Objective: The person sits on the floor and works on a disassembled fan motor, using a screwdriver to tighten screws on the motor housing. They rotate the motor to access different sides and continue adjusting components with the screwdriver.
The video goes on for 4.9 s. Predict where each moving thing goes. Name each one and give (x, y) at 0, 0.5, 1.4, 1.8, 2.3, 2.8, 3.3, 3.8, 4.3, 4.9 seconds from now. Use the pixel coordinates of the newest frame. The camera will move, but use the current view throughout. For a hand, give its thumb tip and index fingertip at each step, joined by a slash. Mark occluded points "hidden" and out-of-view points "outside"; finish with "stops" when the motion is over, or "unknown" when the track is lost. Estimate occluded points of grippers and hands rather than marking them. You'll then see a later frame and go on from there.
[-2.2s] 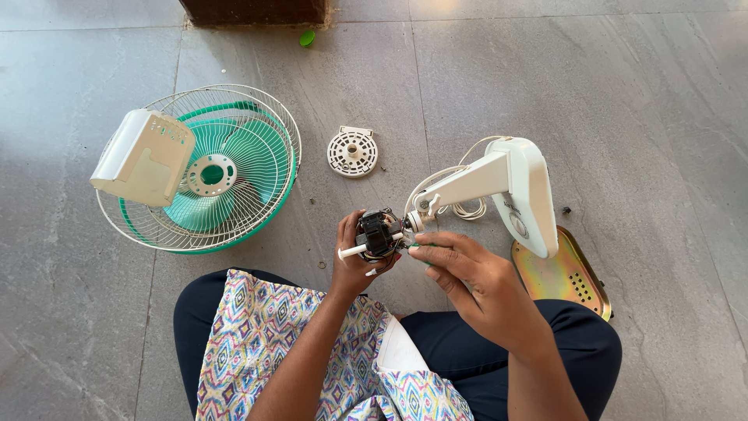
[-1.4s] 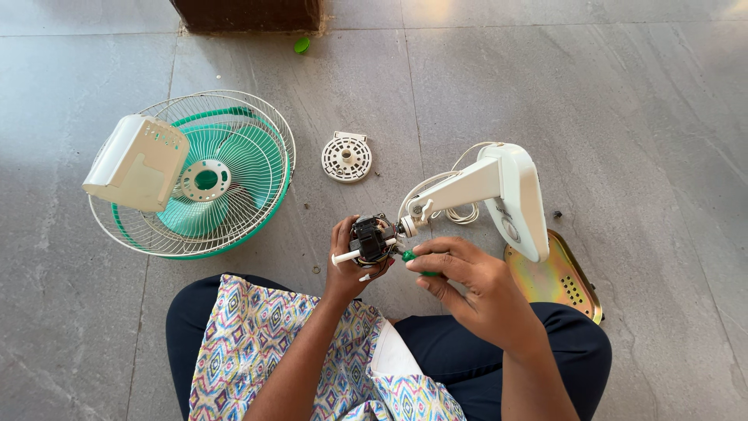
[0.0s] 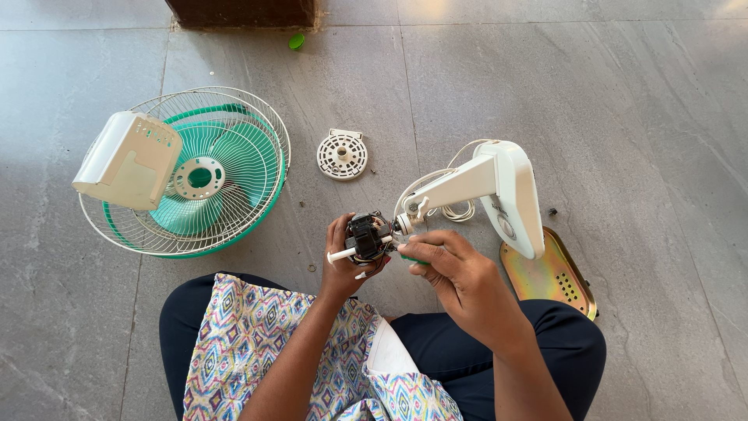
right hand: (419, 273)/(404, 247) (406, 271)/(417, 248) (401, 272)/(429, 251) (415, 264)/(410, 250) (412, 271)/(420, 250) (406, 269)/(422, 250) (414, 266)/(423, 254) (405, 281)/(399, 264) (397, 274)/(431, 257) (424, 273)/(409, 248)

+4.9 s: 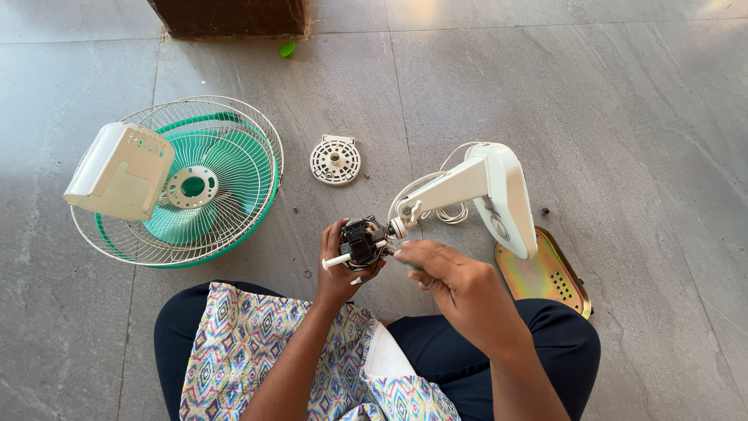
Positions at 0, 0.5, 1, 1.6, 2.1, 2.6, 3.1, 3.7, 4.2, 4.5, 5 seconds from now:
green-handled screwdriver: (411, 264) (421, 253) (404, 278) (394, 250) (400, 247) (391, 256) (392, 247) (409, 235) (408, 241) (397, 257) (405, 243)
right hand: (417, 276)/(402, 252) (405, 256)/(427, 243) (415, 287)/(385, 263) (392, 262)/(394, 236) (383, 255)/(398, 229) (388, 269)/(384, 243) (387, 252)/(389, 231) (402, 239)/(420, 220) (408, 239)/(419, 218) (403, 269)/(391, 237) (396, 252)/(408, 222)

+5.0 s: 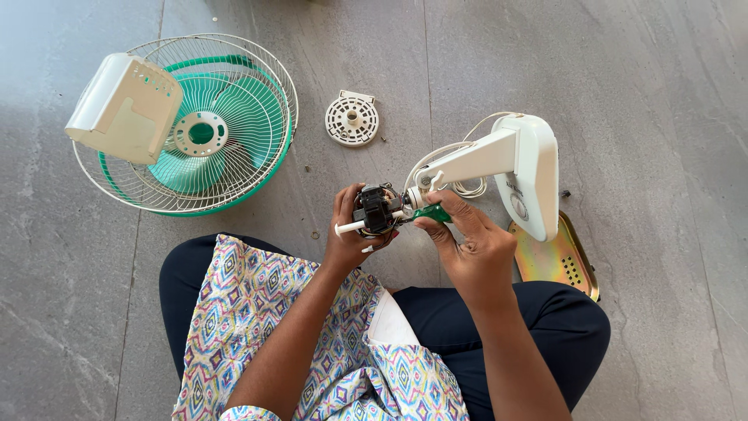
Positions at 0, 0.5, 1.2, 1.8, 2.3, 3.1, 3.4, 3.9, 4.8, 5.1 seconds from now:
green-handled screwdriver: (429, 213) (432, 212) (415, 222) (431, 213) (442, 209) (479, 280) (483, 288) (475, 297) stops
right hand: (418, 222)/(434, 192) (416, 222)/(420, 205) (404, 236)/(410, 213) (418, 238)/(421, 204) (417, 221)/(433, 204) (448, 245)/(433, 237) (422, 262)/(417, 258) (421, 266)/(415, 257) (416, 278)/(417, 257) (415, 278)/(417, 256)

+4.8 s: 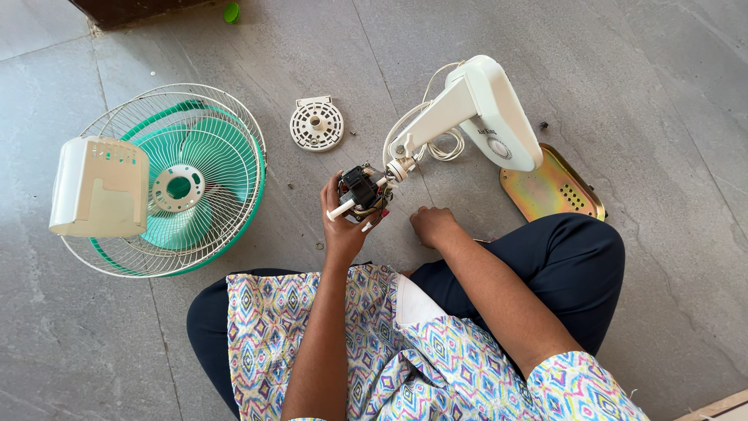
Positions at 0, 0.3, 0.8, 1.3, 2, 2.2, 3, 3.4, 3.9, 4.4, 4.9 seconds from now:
green-handled screwdriver: (479, 241) (481, 242) (479, 239) (466, 219) stops
fan motor with white stand: (437, 118) (439, 117) (440, 119) (440, 120) (425, 113) (425, 114) (431, 112) (434, 103) (438, 105) stops
right hand: (425, 243)/(419, 223) (424, 244)/(419, 222) (428, 226)/(424, 217) (422, 224)/(420, 206) (482, 142)/(515, 87) (489, 128)/(511, 102) (488, 87)/(495, 93) (526, 76)/(517, 90) (528, 80)/(507, 86) (528, 86)/(506, 87) (527, 91)/(507, 89)

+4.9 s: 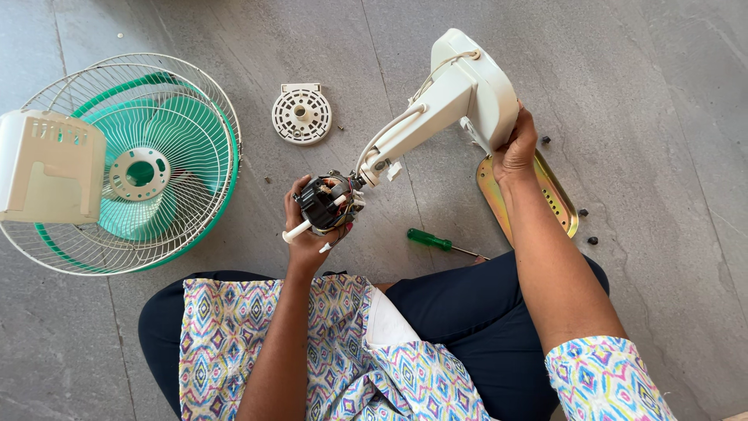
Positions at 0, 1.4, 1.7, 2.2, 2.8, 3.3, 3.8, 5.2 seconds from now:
fan motor with white stand: (423, 117) (419, 124) (422, 127) (420, 127) (423, 129) (426, 133) (426, 138) (435, 154)
left hand: (354, 224)/(310, 178) (356, 225)/(313, 174) (356, 227)/(315, 174) (351, 226)/(311, 171) (355, 225)/(306, 192) (346, 239)/(324, 206) (321, 237)/(334, 219) (351, 230)/(338, 213)
right hand: (519, 106)/(500, 99) (499, 94)/(503, 90) (494, 105)/(509, 101) (486, 126)/(517, 100) (491, 104)/(511, 102) (498, 103)/(509, 100) (493, 100)/(506, 107) (496, 108)/(505, 116)

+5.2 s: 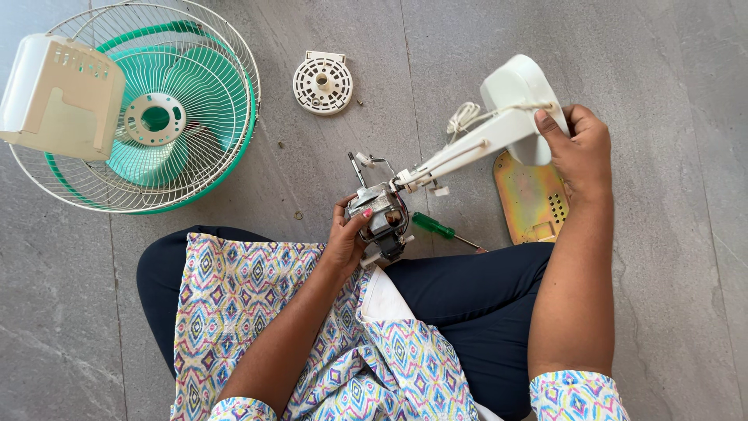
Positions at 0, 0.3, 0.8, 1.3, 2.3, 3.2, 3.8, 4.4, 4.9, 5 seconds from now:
fan motor with white stand: (465, 150) (470, 164) (466, 180) (431, 163) (456, 174) (463, 174) (461, 173) (466, 170) stops
left hand: (367, 213)/(354, 195) (366, 211)/(337, 176) (375, 224)/(356, 172) (344, 213)/(320, 163) (376, 214)/(354, 162) (379, 220)/(365, 179) (376, 218)/(368, 185) (376, 216)/(355, 177) (373, 216)/(341, 169) (372, 216)/(341, 167)
right hand: (537, 112)/(542, 121) (549, 116)/(566, 126) (527, 135)/(543, 131) (486, 136)/(489, 126) (512, 156)/(530, 157) (518, 149)/(543, 144) (510, 139)/(552, 110) (386, 167)/(386, 144) (402, 196)/(395, 185) (406, 221)/(396, 211)

